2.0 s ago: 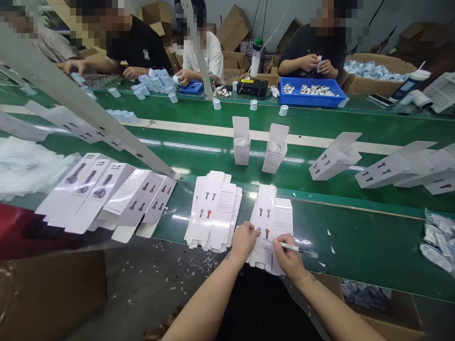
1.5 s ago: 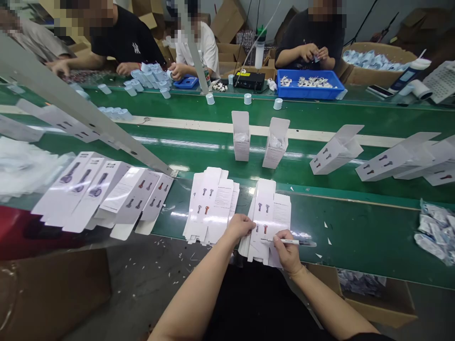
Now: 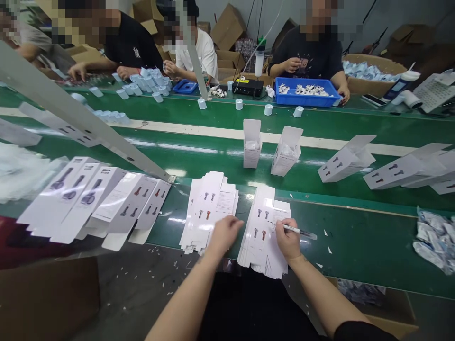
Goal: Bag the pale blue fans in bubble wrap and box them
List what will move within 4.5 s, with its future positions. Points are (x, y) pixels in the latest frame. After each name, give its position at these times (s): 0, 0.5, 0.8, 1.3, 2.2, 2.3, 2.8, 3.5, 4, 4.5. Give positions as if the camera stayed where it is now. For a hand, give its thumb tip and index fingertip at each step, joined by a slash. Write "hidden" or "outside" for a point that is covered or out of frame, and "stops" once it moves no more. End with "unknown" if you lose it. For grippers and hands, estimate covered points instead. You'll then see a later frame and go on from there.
white pen: (297, 230) (293, 230) (296, 234) (282, 254) (287, 228) (287, 230) (288, 249) (275, 250) (289, 226) (284, 227)
flat white fan box: (265, 230) (265, 230) (265, 230) (267, 229) (205, 211) (205, 211) (205, 211) (205, 211) hidden hidden
flat white fan box: hidden hidden hidden hidden (264, 230) (264, 230) (263, 230) (263, 228) (207, 210) (205, 212)
left hand: (237, 220)/(237, 223) (256, 231)/(252, 233) (254, 230)/(251, 233) (257, 230)/(251, 232) (249, 230)/(248, 231) (251, 232)/(249, 232) (250, 231)/(247, 231) (250, 231)/(247, 232) (195, 209)/(192, 211) (251, 234)/(248, 234)
right hand: (278, 221)/(280, 227) (278, 222)/(280, 228) (280, 227)/(282, 232) (264, 250)/(267, 254) (273, 223)/(275, 226) (274, 224)/(276, 227) (271, 244)/(272, 250) (260, 249)/(262, 250) (274, 220)/(276, 223) (271, 222)/(273, 226)

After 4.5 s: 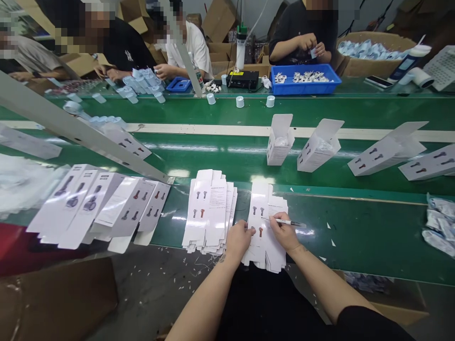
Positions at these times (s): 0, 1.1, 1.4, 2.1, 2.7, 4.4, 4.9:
white pen: (286, 222) (293, 224) (288, 224) (278, 248) (290, 223) (303, 230) (301, 229)
flat white fan box: (264, 225) (213, 208) (208, 210) (208, 210) hidden hidden hidden
flat white fan box: hidden (264, 227) (264, 227) (266, 226) (210, 209) (213, 215) hidden
flat white fan box: hidden hidden hidden hidden (265, 228) (271, 225) (206, 214)
left hand: (253, 231)/(250, 230) (199, 211)/(197, 212) (239, 223)/(239, 222) (253, 233)/(250, 231) (195, 209)/(192, 211) (257, 238)/(254, 231) (193, 214)/(196, 214)
right hand: (272, 218)/(274, 221) (278, 218)/(279, 222) (273, 218)/(275, 222) (263, 246)/(266, 250) (276, 218)/(278, 222) (294, 222)/(290, 222) unknown

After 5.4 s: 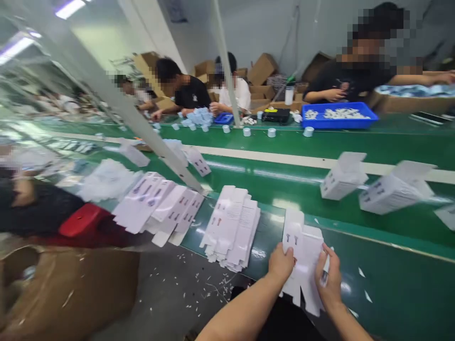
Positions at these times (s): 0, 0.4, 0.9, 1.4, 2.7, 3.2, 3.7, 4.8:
white pen: (327, 265) (334, 277) (330, 268) (326, 264) (343, 263) (333, 264) (328, 296) (343, 272)
flat white fan box: (302, 258) (309, 263) (303, 257) (303, 258) (230, 220) (236, 226) (236, 226) hidden
flat white fan box: hidden hidden hidden hidden (308, 260) (308, 260) (304, 258) (230, 222)
left hand: (291, 250)/(288, 248) (292, 249)/(291, 252) (287, 255)/(286, 251) (288, 255)/(286, 250) (220, 218)/(219, 214) (292, 258)/(291, 260) (288, 256)/(286, 258) (287, 254)/(283, 249)
right hand: (322, 257)/(323, 246) (330, 263)/(331, 251) (313, 254)/(313, 253) (308, 253)/(311, 258) (321, 249)/(323, 255) (315, 250)/(319, 259) (304, 280)/(308, 288) (321, 256)/(324, 263)

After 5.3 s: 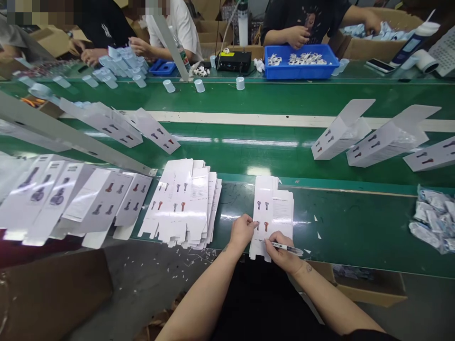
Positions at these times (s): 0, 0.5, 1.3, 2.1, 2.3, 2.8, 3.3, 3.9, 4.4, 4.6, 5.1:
white pen: (284, 247) (316, 224) (295, 241) (300, 241) (309, 238) (315, 225) (295, 220) (290, 247) (298, 229) (301, 223) (303, 235)
flat white fan box: (271, 220) (247, 210) (183, 203) (183, 203) (183, 203) (183, 203) hidden hidden hidden hidden hidden
flat white fan box: hidden (275, 221) (275, 221) (272, 220) (274, 221) (242, 215) (192, 203) (192, 203) (192, 203) hidden hidden
flat white fan box: hidden hidden hidden hidden hidden (276, 222) (276, 222) (274, 219) (251, 210) (198, 194) (180, 202)
left hand: (255, 223)/(254, 225) (233, 212)/(233, 215) (258, 224)/(256, 222) (259, 226)/(256, 226) (259, 227)/(256, 226) (227, 215)/(224, 210) (239, 218)/(240, 219) (258, 223)/(255, 224) (235, 211)/(231, 211) (179, 200)/(175, 195) (253, 223)/(251, 222)
right hand: (267, 240)/(271, 245) (294, 214)/(294, 220) (276, 231)/(279, 236) (281, 234)/(283, 241) (288, 230)/(289, 238) (296, 216)/(297, 223) (279, 212)/(282, 217) (272, 241)/(274, 246) unknown

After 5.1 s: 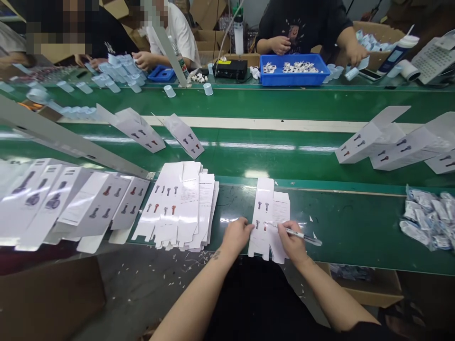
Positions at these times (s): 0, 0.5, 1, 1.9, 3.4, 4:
white pen: (299, 235) (282, 247) (309, 225) (286, 243) (307, 224) (286, 217)
flat white fan box: (269, 221) (270, 219) (241, 208) (173, 204) (173, 204) hidden
flat white fan box: hidden hidden (274, 221) (267, 218) (240, 204) (174, 208)
left hand: (249, 224)/(248, 224) (254, 229)/(252, 229) (225, 216)/(221, 218) (248, 222)/(250, 225) (226, 209)/(225, 212) (235, 218)/(238, 220)
right hand: (278, 226)/(280, 230) (268, 241)/(270, 245) (289, 217)/(290, 223) (269, 236)/(272, 240) (290, 218)/(290, 226) (275, 213)/(277, 217)

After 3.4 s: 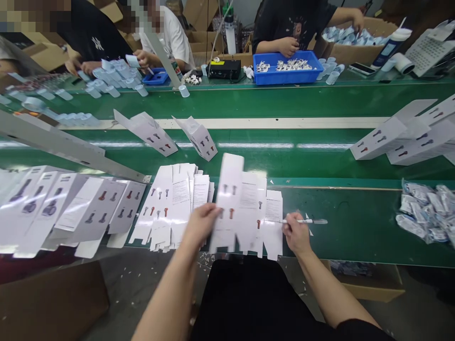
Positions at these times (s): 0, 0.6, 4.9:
white pen: (304, 222) (283, 216) hidden
flat white fan box: (236, 205) (171, 211) hidden
left hand: (222, 210)/(221, 213) (232, 219)/(236, 220) outside
right hand: (287, 217)/(288, 224) (272, 212)/(274, 216) unknown

